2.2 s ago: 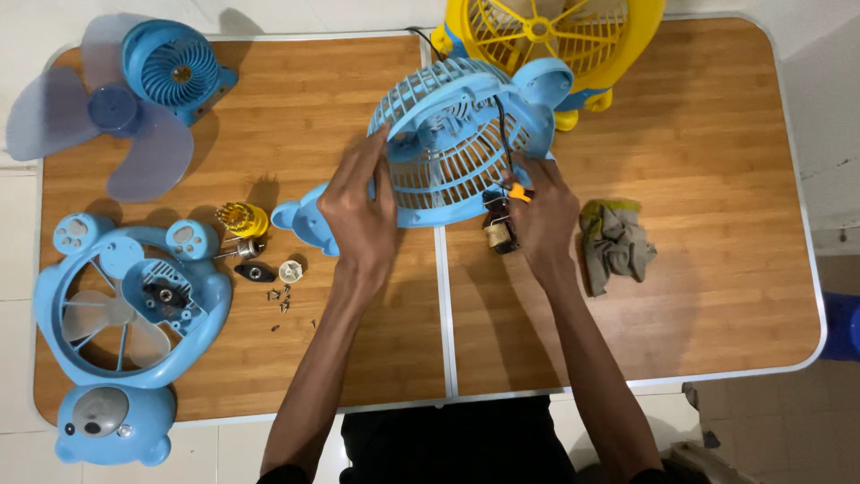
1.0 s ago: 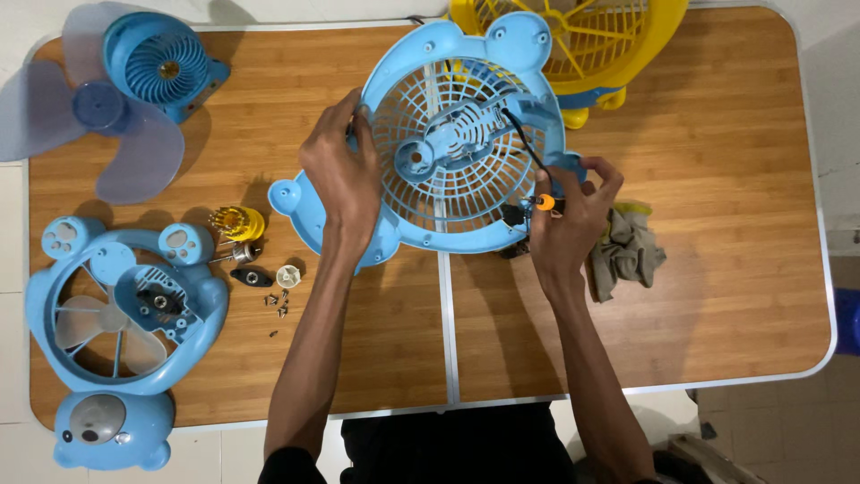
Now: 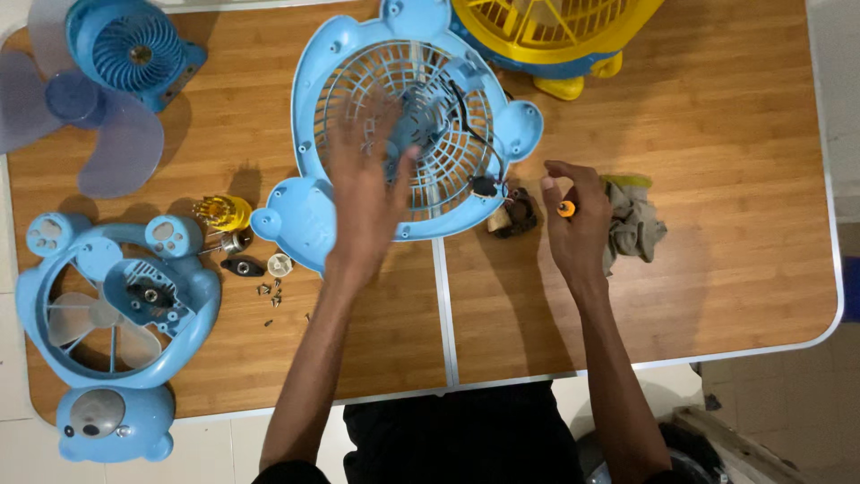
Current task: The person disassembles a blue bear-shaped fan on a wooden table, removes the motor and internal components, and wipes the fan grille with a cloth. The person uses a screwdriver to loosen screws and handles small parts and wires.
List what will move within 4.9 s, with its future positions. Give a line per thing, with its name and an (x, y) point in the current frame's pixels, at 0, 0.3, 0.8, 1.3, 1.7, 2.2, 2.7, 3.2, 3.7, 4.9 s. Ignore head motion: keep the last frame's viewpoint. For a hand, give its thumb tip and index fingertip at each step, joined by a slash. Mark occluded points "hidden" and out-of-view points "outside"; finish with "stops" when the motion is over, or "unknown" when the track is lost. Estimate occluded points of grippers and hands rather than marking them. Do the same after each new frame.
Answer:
blue bear-shaped rear fan grille: (400, 134) (394, 130) (397, 136) (411, 148) (423, 167) (425, 193) (417, 193) (423, 199) (415, 193) (415, 198)
orange and black screwdriver: (566, 208) (537, 219) (525, 239) (589, 243) (612, 239) (644, 219) (619, 223) (662, 225) (653, 237) (578, 234)
wired motor stator: (511, 215) (510, 212) (515, 218) (556, 219) (567, 208) (590, 180) (579, 185) (619, 178) (623, 190) (575, 211)
left hand: (407, 150)/(395, 106) (486, 238)/(474, 162) (447, 216)/(469, 162) (452, 233)/(484, 186) (457, 251)/(493, 208) (449, 299)/(491, 258) (494, 249)/(493, 221) (513, 276)/(519, 218) (497, 289)/(503, 239) (502, 287)/(505, 245)
right hand: (545, 180)/(552, 164) (530, 226)/(523, 173) (521, 245)/(514, 187) (551, 255)/(564, 198) (556, 248)/(578, 180) (574, 216)/(608, 166) (557, 218)/(589, 168) (601, 208)/(642, 159) (600, 220)/(639, 176) (565, 237)/(593, 196)

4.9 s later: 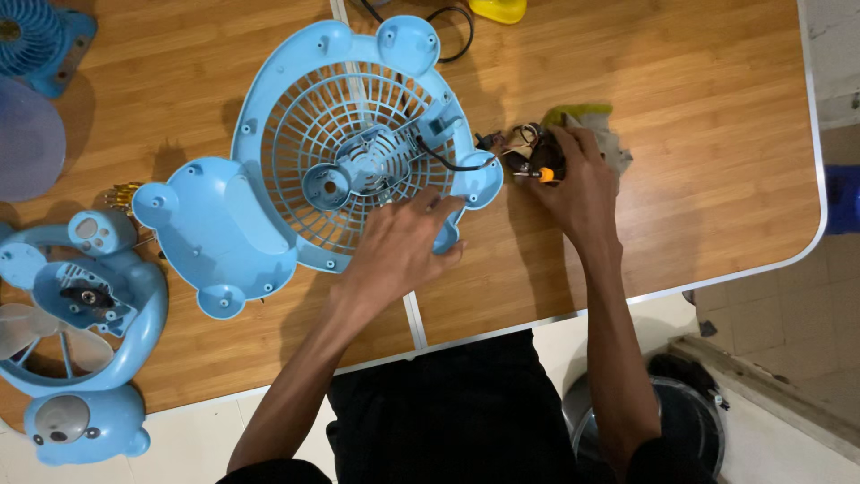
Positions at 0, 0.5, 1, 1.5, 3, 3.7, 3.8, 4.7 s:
blue bear-shaped rear fan grille: (347, 161) (348, 163) (351, 162) (346, 163) (363, 166) (369, 168) (367, 169) (378, 173)
orange and black screwdriver: (543, 175) (538, 188) (502, 270) stops
grey and yellow cloth: (594, 134) (594, 134) (578, 146) (529, 101) (338, 176) (349, 185) (350, 188) (363, 164)
left hand: (457, 249)/(457, 202) (462, 241)/(458, 196) (464, 242)/(460, 196) (469, 250)/(459, 196) (357, 216)/(339, 185) (368, 211)/(351, 198) (357, 215)/(346, 192) (364, 220)/(344, 183)
right hand: (528, 180)/(555, 130) (533, 199)/(554, 177) (571, 170)/(582, 133) (552, 122)/(546, 98) (370, 177)/(346, 169) (377, 207)/(356, 193) (377, 209)/(361, 200) (393, 160)/(376, 144)

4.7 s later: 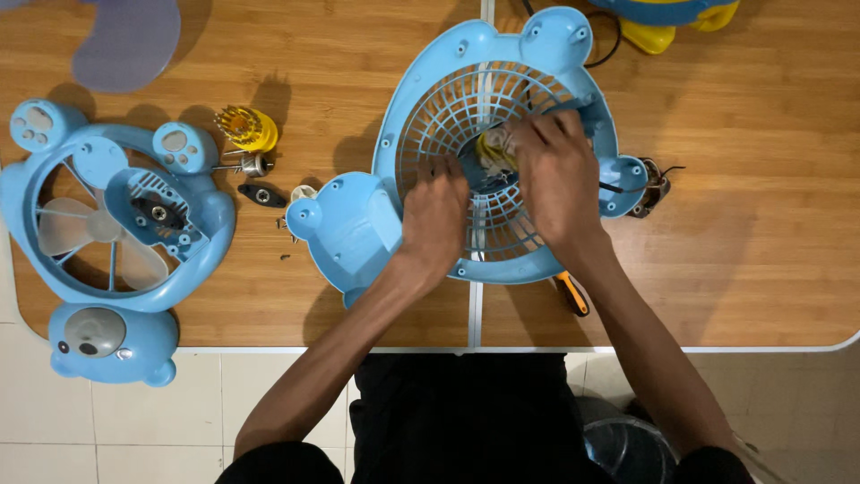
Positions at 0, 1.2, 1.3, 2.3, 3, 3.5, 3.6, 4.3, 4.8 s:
grey and yellow cloth: (497, 151) (495, 168) (493, 164) hidden hidden (497, 150) (495, 151) (498, 152) (505, 139)
left hand: (449, 201)/(444, 160) (452, 200)/(445, 154) (447, 212)/(442, 163) (449, 207)/(446, 178) (461, 205)/(454, 181) (467, 207)/(450, 171) (466, 211)/(449, 173) (454, 197)/(449, 168) (450, 201)/(453, 179)
right hand: (520, 154)/(508, 133) (489, 177)/(498, 169) (490, 172)/(498, 165) (496, 161)/(484, 145) (486, 174)/(484, 165) (520, 160)/(509, 141) (517, 163)/(510, 142) (517, 157)/(507, 147) (525, 152)/(518, 134)

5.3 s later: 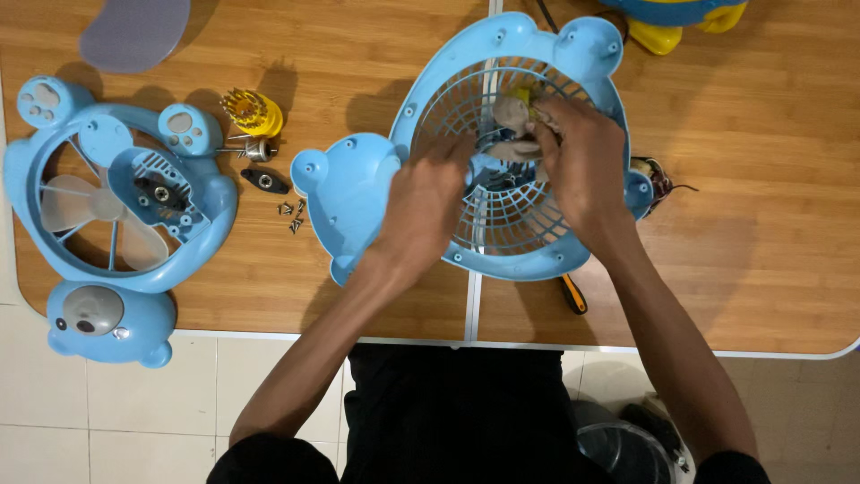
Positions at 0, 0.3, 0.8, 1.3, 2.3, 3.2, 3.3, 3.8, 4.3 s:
grey and yellow cloth: (519, 118) (452, 148) (439, 173) (437, 162) (455, 155) (463, 113) (446, 133) (444, 139) (498, 113)
left hand: (447, 187)/(469, 139) (405, 146)/(408, 83) (400, 152)/(404, 91) (393, 151)/(402, 87) (396, 156)/(403, 88) (399, 150)/(409, 89) stops
right hand: (531, 128)/(533, 113) (463, 174)/(460, 144) (458, 214)/(442, 189) (473, 209)/(437, 171) (472, 189)/(476, 156) (481, 145)/(479, 117) (460, 165)/(458, 138) (480, 157)/(457, 143) (532, 132)/(514, 107)

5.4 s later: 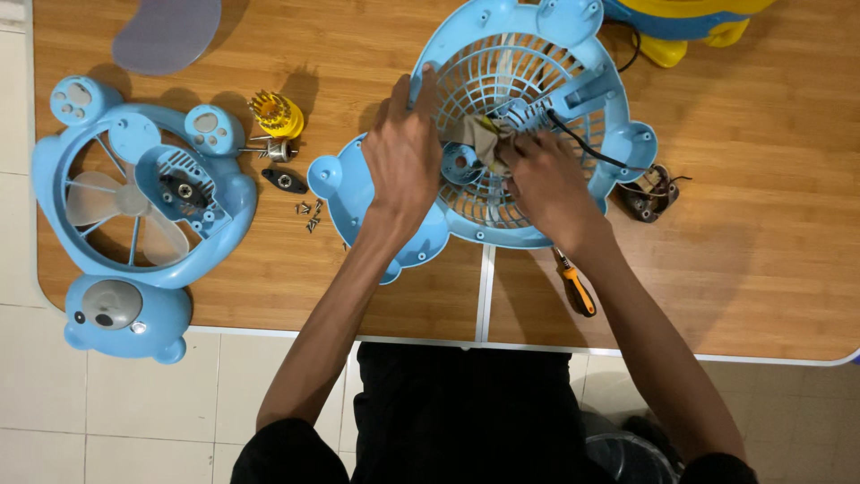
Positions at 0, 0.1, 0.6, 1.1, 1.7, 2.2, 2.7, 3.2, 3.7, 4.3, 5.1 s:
grey and yellow cloth: (485, 140) (485, 140) (487, 148) (561, 112) (730, 137) (703, 202) (711, 210) stops
left hand: (417, 122)/(424, 63) (415, 129)/(424, 68) (411, 124)/(418, 64) (412, 116)/(422, 60) (590, 183)/(615, 117) (608, 194)/(657, 136) (595, 194)/(652, 141) (523, 147)/(526, 120) (322, 148)/(312, 147) (283, 172)/(245, 149) (276, 177)/(250, 159)
right hand: (512, 183)/(502, 154) (515, 174)/(504, 156) (519, 174)/(510, 158) (576, 150)/(584, 120) (750, 158)/(795, 128) (742, 206)/(775, 184) (732, 189)/(740, 188) (564, 177)/(584, 168) (369, 182)/(374, 175) (307, 199)/(286, 179) (284, 182)/(282, 166)

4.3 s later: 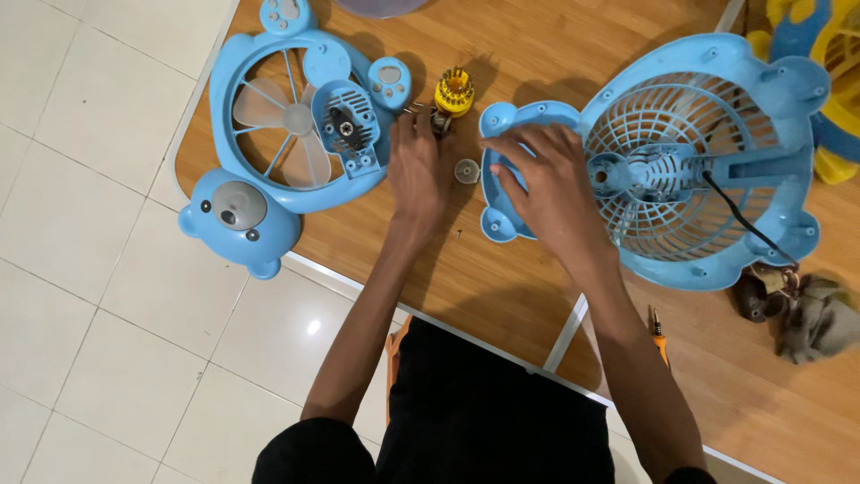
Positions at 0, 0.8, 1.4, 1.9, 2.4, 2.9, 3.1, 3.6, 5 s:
metal rotor with shaft: (438, 121) (480, 127) (656, 182) (748, 234) (767, 256) (755, 250) (754, 249) (753, 250) (748, 259)
left hand: (449, 141)/(428, 108) (483, 141)/(465, 117) (640, 204)/(666, 167) (740, 246)/(759, 224) (776, 268)/(794, 252) (756, 257)/(770, 239) (757, 260)/(770, 234) (746, 257)/(773, 241) (748, 266)/(772, 252)
right hand: (494, 171)/(486, 146) (503, 148)/(511, 133) (679, 196)/(687, 187) (779, 239)/(767, 232) (807, 257)/(780, 234) (799, 253)/(778, 233) (799, 250)/(781, 230) (797, 252)/(774, 233) (780, 256)/(759, 242)

